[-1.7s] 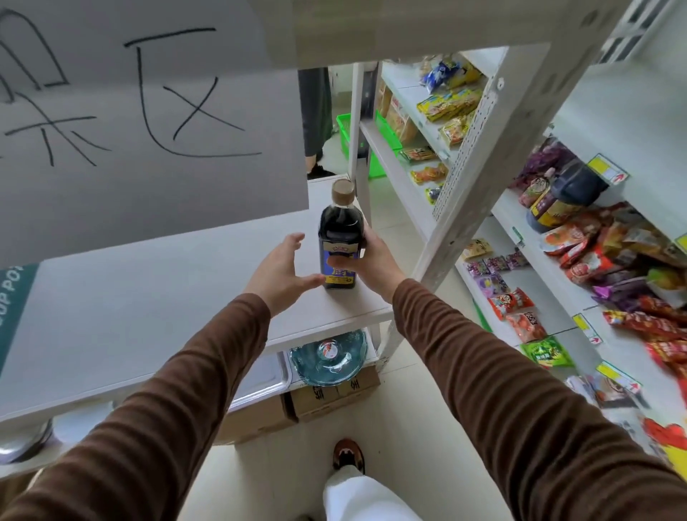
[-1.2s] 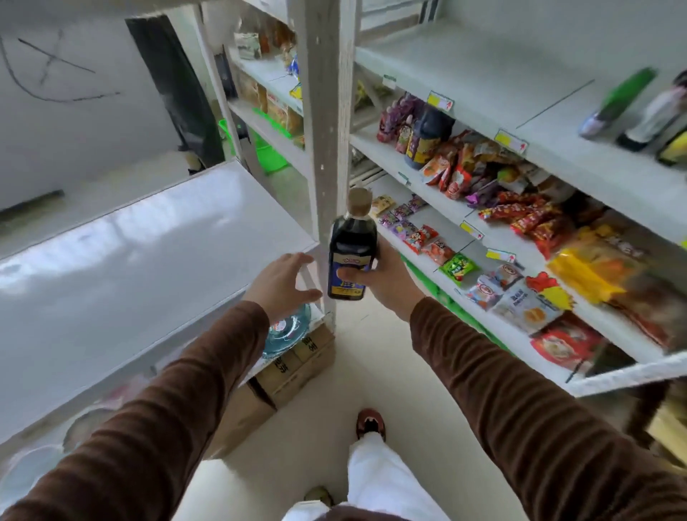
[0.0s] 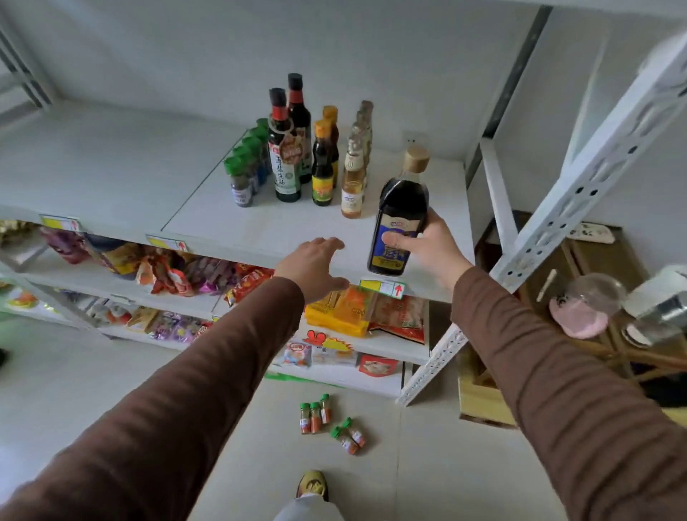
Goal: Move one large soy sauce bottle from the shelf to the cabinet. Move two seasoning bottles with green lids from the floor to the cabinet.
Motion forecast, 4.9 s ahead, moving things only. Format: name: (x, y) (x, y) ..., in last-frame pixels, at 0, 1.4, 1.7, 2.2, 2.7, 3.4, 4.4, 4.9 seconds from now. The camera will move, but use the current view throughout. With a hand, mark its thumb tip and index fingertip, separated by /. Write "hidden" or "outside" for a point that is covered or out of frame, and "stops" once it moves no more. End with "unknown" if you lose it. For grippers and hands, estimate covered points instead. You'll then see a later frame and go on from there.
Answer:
large soy sauce bottle with blue label: (398, 218) (394, 172) stops
green-lidded seasoning bottle: (305, 419) (305, 419) (305, 419) (305, 419) (305, 419) (304, 416) (276, 395) (213, 300)
green-lidded seasoning bottle: (316, 418) (316, 418) (316, 418) (316, 418) (316, 418) (313, 413) (297, 393) (255, 289)
left hand: (347, 279)/(343, 241) (351, 254)/(341, 227) (314, 309)/(307, 276) (291, 405)/(283, 378) (297, 430)/(290, 412) (306, 419)/(299, 413) (283, 403)/(279, 395) (228, 319)/(220, 301)
right hand: (389, 241)/(401, 216) (385, 213)/(418, 193) (352, 269)/(371, 246) (320, 386)/(327, 370) (314, 422)/(319, 411) (312, 418)/(317, 409) (290, 403)/(298, 392) (235, 307)/(251, 291)

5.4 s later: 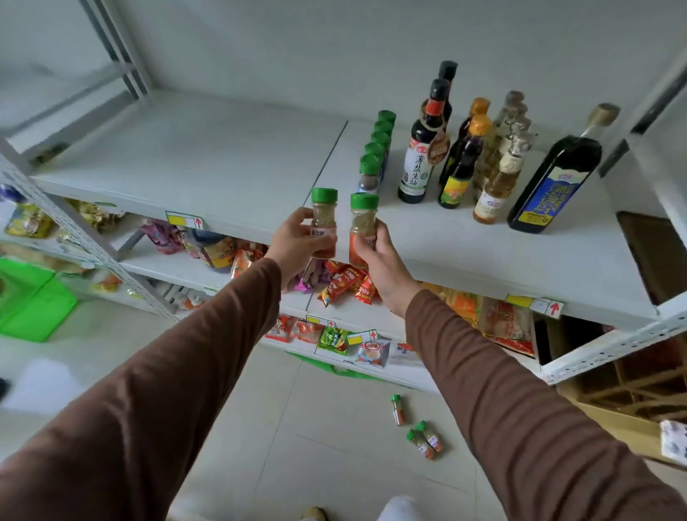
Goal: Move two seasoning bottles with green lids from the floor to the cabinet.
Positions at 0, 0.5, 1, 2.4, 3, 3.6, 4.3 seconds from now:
green-lidded seasoning bottle: (323, 221) (325, 180) (338, 159) (346, 155) stops
green-lidded seasoning bottle: (363, 228) (345, 193) (339, 183) stops
left hand: (334, 238)/(323, 221) (328, 203)/(323, 183) (334, 182)/(337, 160) (320, 181)/(334, 166) (336, 238)/(336, 220) (402, 367)/(397, 340) (419, 454)/(409, 432)
right hand: (354, 237)/(358, 221) (331, 206)/(346, 187) (323, 188)/(338, 183) (334, 203)/(351, 189) (369, 245)/(370, 225) (431, 361)/(430, 337) (458, 448)/(456, 432)

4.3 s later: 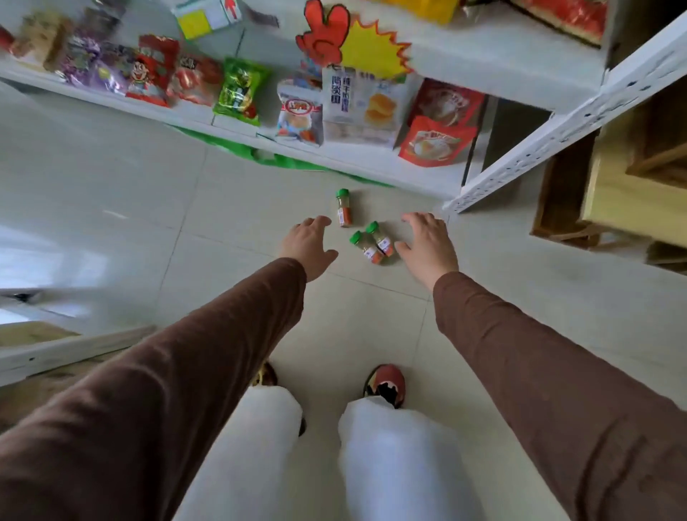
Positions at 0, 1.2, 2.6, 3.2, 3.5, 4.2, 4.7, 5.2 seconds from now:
left hand: (336, 249)/(326, 220) (374, 250)/(365, 248) unknown
right hand: (401, 242)/(405, 221) (377, 245)/(383, 237) unknown

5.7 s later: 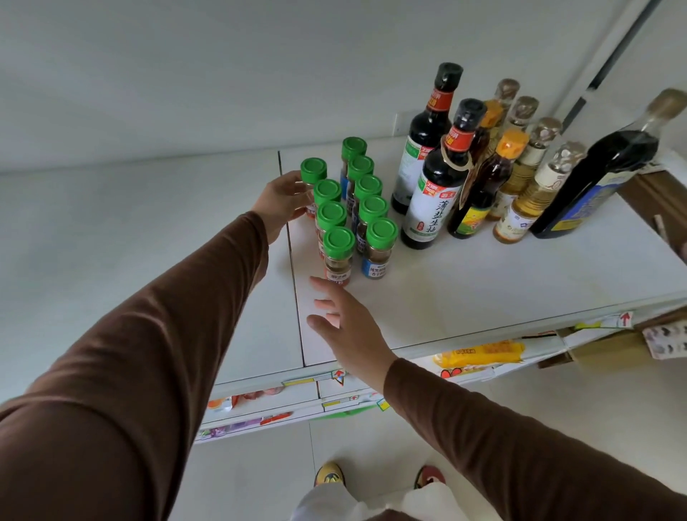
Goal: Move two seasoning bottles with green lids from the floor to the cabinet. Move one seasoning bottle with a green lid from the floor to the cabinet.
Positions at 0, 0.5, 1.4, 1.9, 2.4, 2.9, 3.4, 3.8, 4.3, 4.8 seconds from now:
green-lidded seasoning bottle: (429, 419) (429, 419) (429, 419) (429, 419) (429, 419) (429, 419) (429, 419) (425, 416) (451, 433) (545, 441)
left hand: (320, 196)/(318, 183) (308, 190)/(320, 185) (294, 226)/(295, 214) (377, 365)/(367, 336) (487, 486)/(470, 453) (498, 477)/(478, 454) (443, 451)/(429, 436) (429, 441)/(417, 428) (452, 444)/(444, 437) (555, 466)/(539, 447)
right hand: (312, 317)/(312, 278) (311, 323)/(309, 286) (325, 328)/(320, 295) (417, 371)/(397, 336) (510, 464)/(488, 430) (516, 447)/(500, 424) (450, 436)/(446, 419) (427, 431)/(429, 417) (458, 448)/(451, 436) (566, 470)/(537, 429)

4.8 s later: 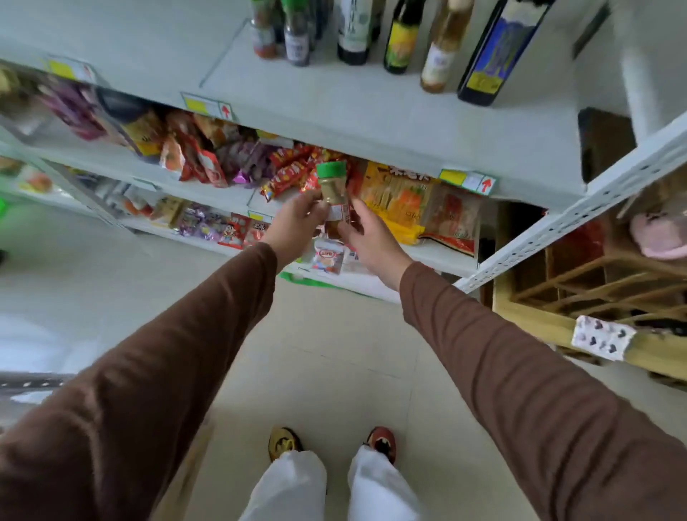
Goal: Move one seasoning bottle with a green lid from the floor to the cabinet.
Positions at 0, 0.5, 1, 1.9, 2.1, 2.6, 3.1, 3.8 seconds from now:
green-lidded seasoning bottle: (334, 198) (274, 28) outside outside outside outside outside outside
left hand: (325, 206)/(332, 207) (277, 33)/(279, 26) outside outside outside outside outside outside
right hand: (339, 225)/(338, 196) (264, 81)/(279, 42) outside outside outside outside outside outside

